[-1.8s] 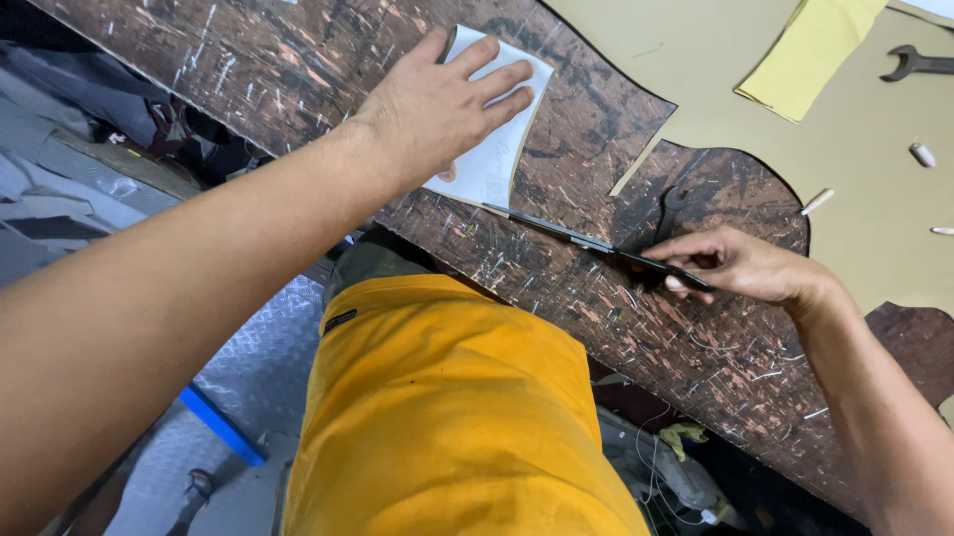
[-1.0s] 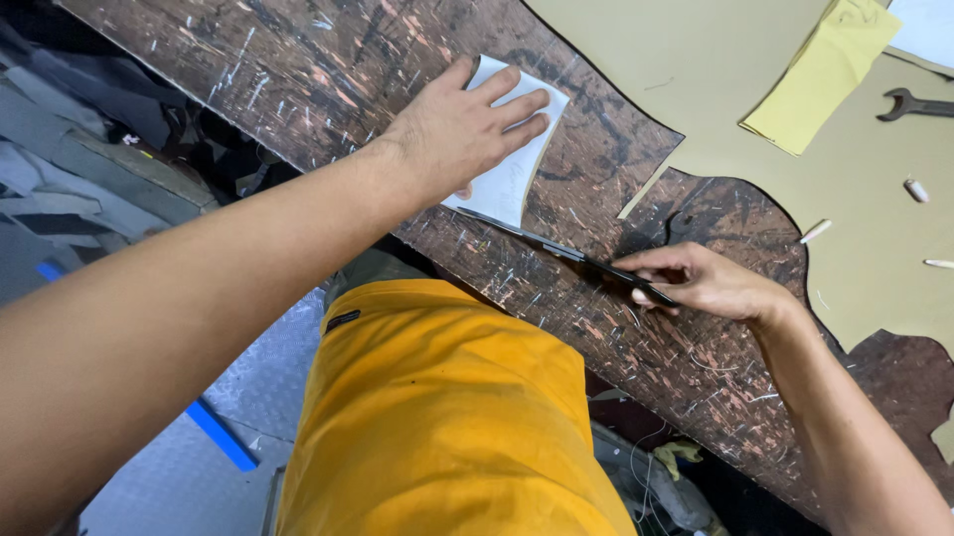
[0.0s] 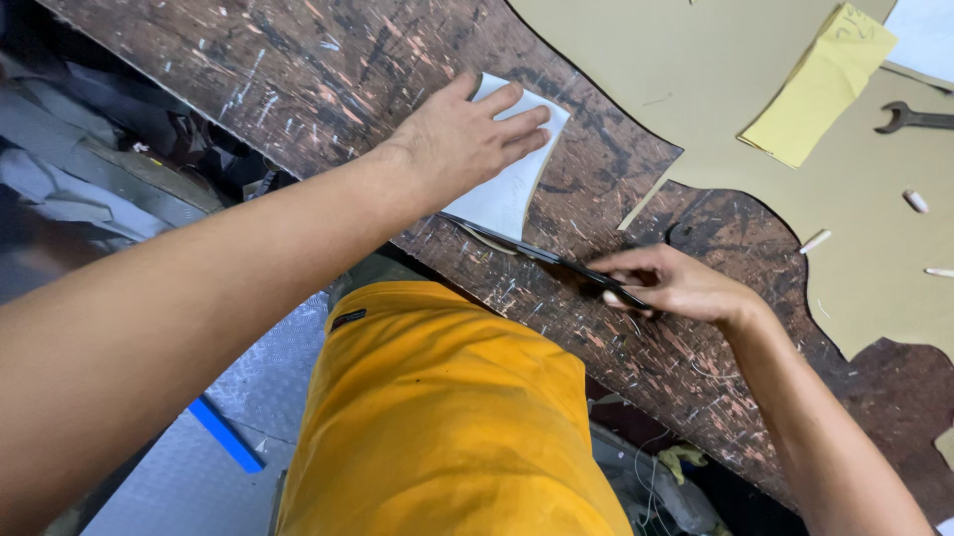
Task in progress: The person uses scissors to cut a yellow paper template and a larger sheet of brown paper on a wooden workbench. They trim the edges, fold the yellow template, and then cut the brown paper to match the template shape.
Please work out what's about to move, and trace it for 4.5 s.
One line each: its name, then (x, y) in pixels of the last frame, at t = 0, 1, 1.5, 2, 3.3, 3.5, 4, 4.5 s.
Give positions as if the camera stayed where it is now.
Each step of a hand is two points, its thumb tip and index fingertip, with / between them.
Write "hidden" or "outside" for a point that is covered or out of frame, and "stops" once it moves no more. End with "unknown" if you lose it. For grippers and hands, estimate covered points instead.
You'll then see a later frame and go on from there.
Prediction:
large black scissors: (547, 258) (584, 337) (536, 344) (534, 333) (515, 322) (511, 316) (505, 309) (506, 294)
tan cut piece with white backing: (504, 167) (519, 166) (527, 168) (528, 171) (527, 175) stops
left hand: (451, 169)/(543, 130) (468, 206)/(555, 129) (483, 209)/(568, 138) (487, 213)/(573, 141) (485, 220)/(578, 135) (484, 217)/(577, 133) (486, 221)/(577, 136) (489, 226)/(582, 133)
right hand: (607, 301)/(586, 276) (615, 410)/(600, 384) (565, 427)/(529, 381) (539, 410)/(527, 371) (502, 386)/(507, 355) (498, 379)/(502, 348) (487, 372)/(492, 342) (483, 359)/(490, 331)

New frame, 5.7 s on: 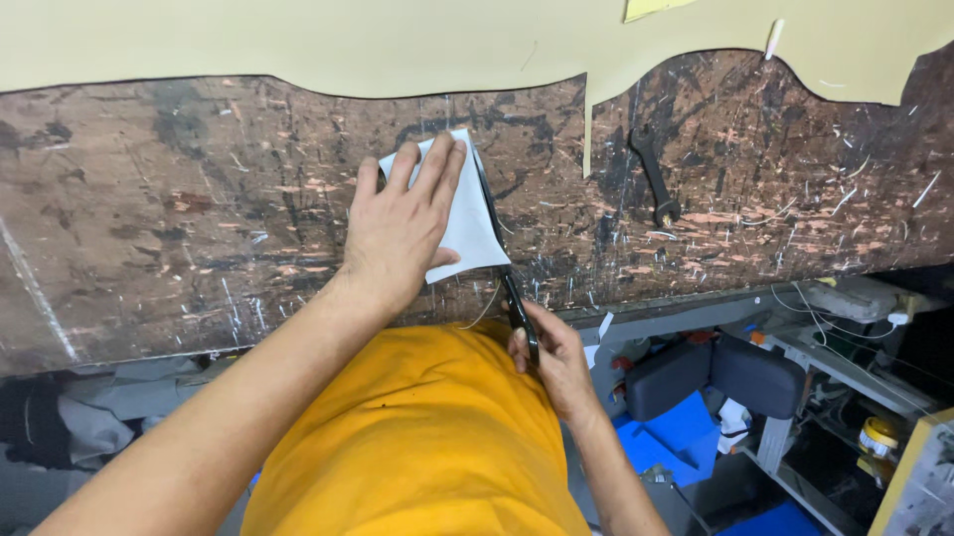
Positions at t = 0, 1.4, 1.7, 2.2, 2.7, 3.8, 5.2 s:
large black scissors: (504, 265) (505, 235) (589, 249) (737, 207) (758, 163) (576, 241) (531, 244)
tan cut piece with white backing: (444, 205) (448, 203) (445, 205) (445, 196) (441, 196) (411, 183) (403, 142)
left hand: (449, 264)/(454, 141) (453, 261)/(457, 137) (448, 263)/(458, 134) (469, 271)/(459, 173) (389, 172)/(387, 164) (459, 201)/(418, 139) (474, 219)/(417, 107)
right hand: (513, 330)/(508, 304) (522, 315)/(521, 282) (589, 327)/(583, 300) (718, 287)/(702, 267) (759, 226)/(736, 206) (636, 294)/(610, 275) (569, 311)/(556, 286)

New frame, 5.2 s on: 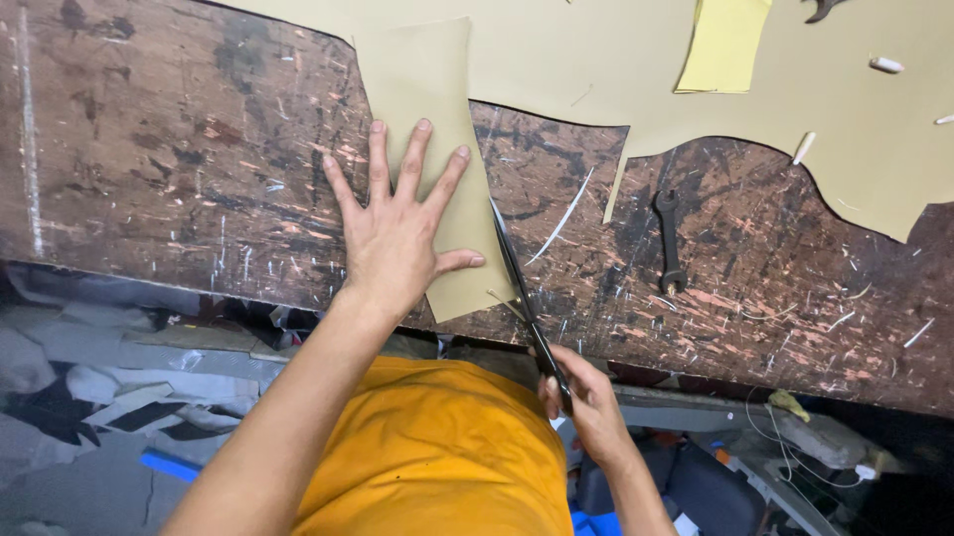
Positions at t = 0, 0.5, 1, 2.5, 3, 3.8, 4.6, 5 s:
large black scissors: (526, 305) (520, 301) (518, 291) (506, 275) (502, 259) (500, 243) (624, 311) (698, 331)
tan cut piece with white backing: (440, 176) (438, 172) (436, 171) (433, 184) (432, 184) (433, 182) (435, 173) (430, 200)
curved white offcut strip: (563, 217) (563, 217) (563, 217) (563, 217) (563, 217) (563, 217) (563, 217) (552, 260)
left hand: (483, 266)/(463, 150) (481, 265)/(462, 149) (481, 265)/(462, 146) (459, 247)/(450, 119) (458, 246)/(449, 118) (460, 244)/(445, 112) (550, 259)/(569, 176) (594, 308)/(619, 241)
right hand: (545, 382)/(538, 353) (537, 380)/(530, 349) (533, 371)/(531, 340) (517, 353)/(515, 323) (511, 342)/(512, 311) (507, 326)/(507, 296) (606, 392)/(596, 363) (701, 418)/(680, 390)

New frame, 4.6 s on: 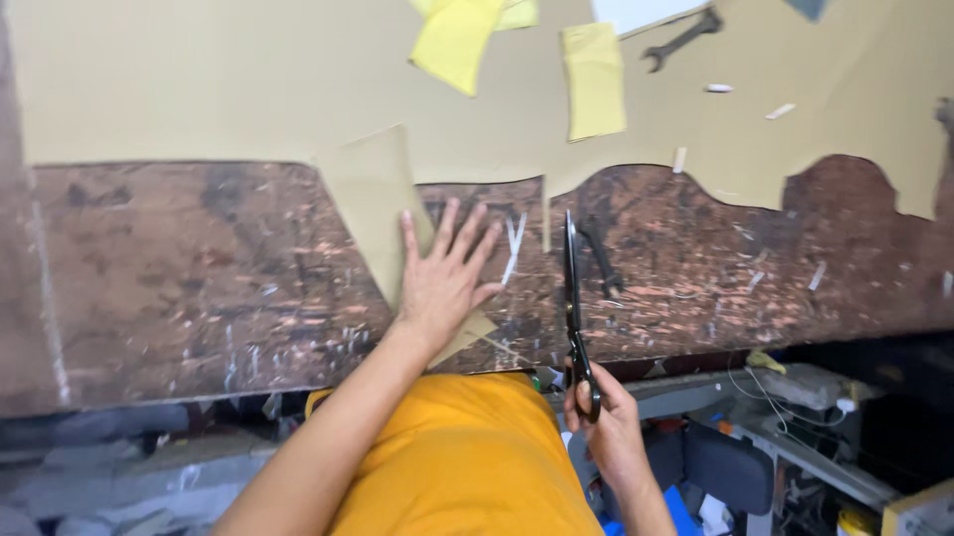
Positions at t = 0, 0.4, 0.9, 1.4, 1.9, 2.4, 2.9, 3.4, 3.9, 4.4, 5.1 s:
large black scissors: (574, 313) (638, 312) (689, 217) (659, 151) (688, 123) (688, 102) stops
tan cut piece with white backing: (394, 246) (395, 267) (395, 267) (395, 267) (395, 267) (356, 272) (326, 270) (396, 299) (426, 294) (414, 285) (414, 288)
white chalk stick: (680, 159) (680, 159) (680, 159) (680, 159) (680, 159) (618, 195) (551, 234) (480, 276) (461, 273) (411, 295) (423, 304)
curved white offcut strip: (516, 249) (514, 287) (512, 333) (469, 355) hidden hidden hidden hidden hidden hidden hidden
left hand: (503, 288)/(498, 221) (551, 318)/(552, 259) (580, 330)/(551, 290) (490, 420)/(458, 411) (433, 473)/(415, 477) (436, 311)/(387, 284) (316, 308)/(260, 267) (481, 337)/(479, 291) (378, 319)/(377, 274) (399, 331)/(401, 272) (396, 325)/(406, 268)
right hand: (581, 383)/(568, 363) (662, 382)/(642, 366) (727, 263)/(703, 256) (691, 202)/(677, 185) (698, 178)/(707, 154) (615, 224)/(615, 192) (644, 155)/(660, 144) (497, 271)/(493, 267) (474, 279)/(467, 267) (422, 309)/(421, 296) (428, 310)/(429, 306)

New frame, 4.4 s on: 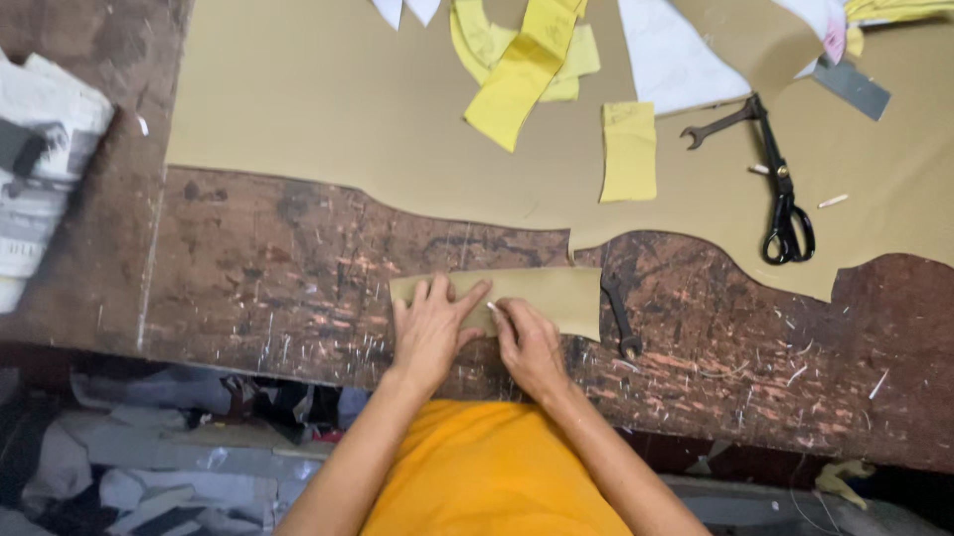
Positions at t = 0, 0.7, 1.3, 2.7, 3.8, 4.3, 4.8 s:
white chalk stick: (492, 307) (498, 316) (495, 310) (531, 320) (514, 315) (510, 321) (515, 331)
left hand: (477, 337)/(488, 285) (474, 333)/(492, 283) (481, 332)/(498, 285) (496, 318)/(502, 296) (499, 334)/(518, 290) stops
right hand: (500, 319)/(501, 308) (504, 322)/(506, 319) (504, 318)/(503, 309) (542, 316)/(536, 315) (522, 322)/(516, 311) (520, 328)/(516, 322) (524, 335)/(523, 334)

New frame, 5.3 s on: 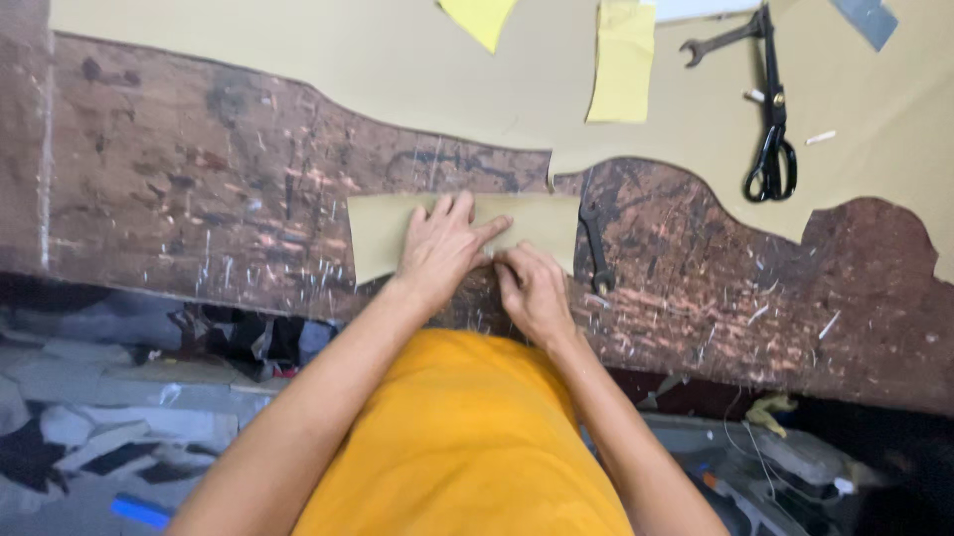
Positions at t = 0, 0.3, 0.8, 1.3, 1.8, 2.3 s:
tan cut piece with white backing: (464, 229) (463, 243) (458, 240) (476, 200) (466, 206) (464, 226)
white chalk stick: (495, 258) (507, 257) (533, 242) (526, 216) (507, 219) (511, 245)
left hand: (486, 263)/(507, 224) (482, 269)/(506, 226) (483, 265)/(504, 218) (491, 236)/(510, 199) (476, 232)/(488, 199) (490, 256)/(511, 217)
right hand: (501, 269)/(498, 262) (511, 259)/(513, 257) (540, 243)/(536, 237) (531, 209)/(531, 208) (517, 221)/(515, 203) (515, 248)/(515, 240)

